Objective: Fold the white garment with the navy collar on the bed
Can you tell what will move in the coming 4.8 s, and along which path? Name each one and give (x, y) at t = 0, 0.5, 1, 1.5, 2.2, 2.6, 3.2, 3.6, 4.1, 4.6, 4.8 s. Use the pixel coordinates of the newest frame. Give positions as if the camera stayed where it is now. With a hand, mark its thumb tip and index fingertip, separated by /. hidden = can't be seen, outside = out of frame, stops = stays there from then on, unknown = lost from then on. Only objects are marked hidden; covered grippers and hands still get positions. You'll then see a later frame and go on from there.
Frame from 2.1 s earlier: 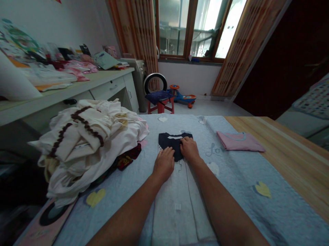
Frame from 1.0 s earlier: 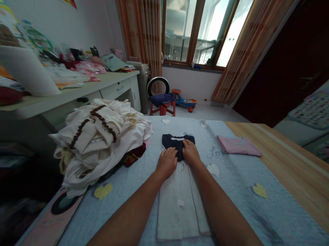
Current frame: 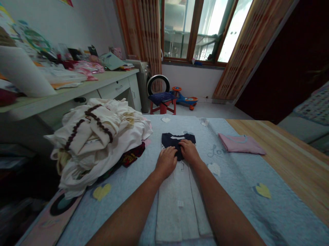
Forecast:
left hand: (176, 157)/(178, 151) (175, 156)/(178, 153) (169, 154)/(174, 149) (169, 153)/(170, 145) (169, 148)/(170, 146) (170, 147)/(170, 142) stops
right hand: (182, 146)/(178, 144) (180, 146)/(176, 143) (177, 150)/(176, 142) (174, 152)/(174, 142) stops

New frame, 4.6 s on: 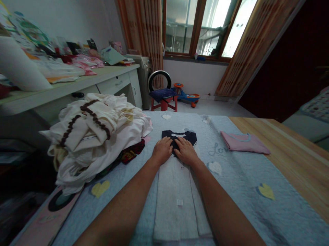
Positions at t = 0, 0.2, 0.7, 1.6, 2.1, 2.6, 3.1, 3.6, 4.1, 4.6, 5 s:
right hand: (175, 150)/(175, 140) (175, 149)/(175, 140) (175, 150)/(175, 140) (175, 150)/(175, 140) (175, 149)/(174, 140) (176, 149)/(175, 140) (176, 148)/(176, 140) (182, 146)/(177, 139) stops

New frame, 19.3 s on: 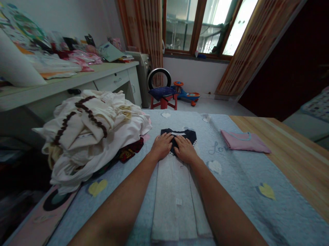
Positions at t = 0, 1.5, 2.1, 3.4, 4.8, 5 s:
left hand: (171, 143)/(174, 137) (167, 141)/(168, 134) (171, 141)/(169, 134) (170, 140)/(171, 134) (184, 153)/(185, 145) (185, 154)/(185, 145)
right hand: (175, 147)/(174, 138) (173, 147)/(171, 138) (174, 146)/(178, 137) (177, 146)/(175, 138) (187, 142)/(186, 135) (186, 142)/(187, 134)

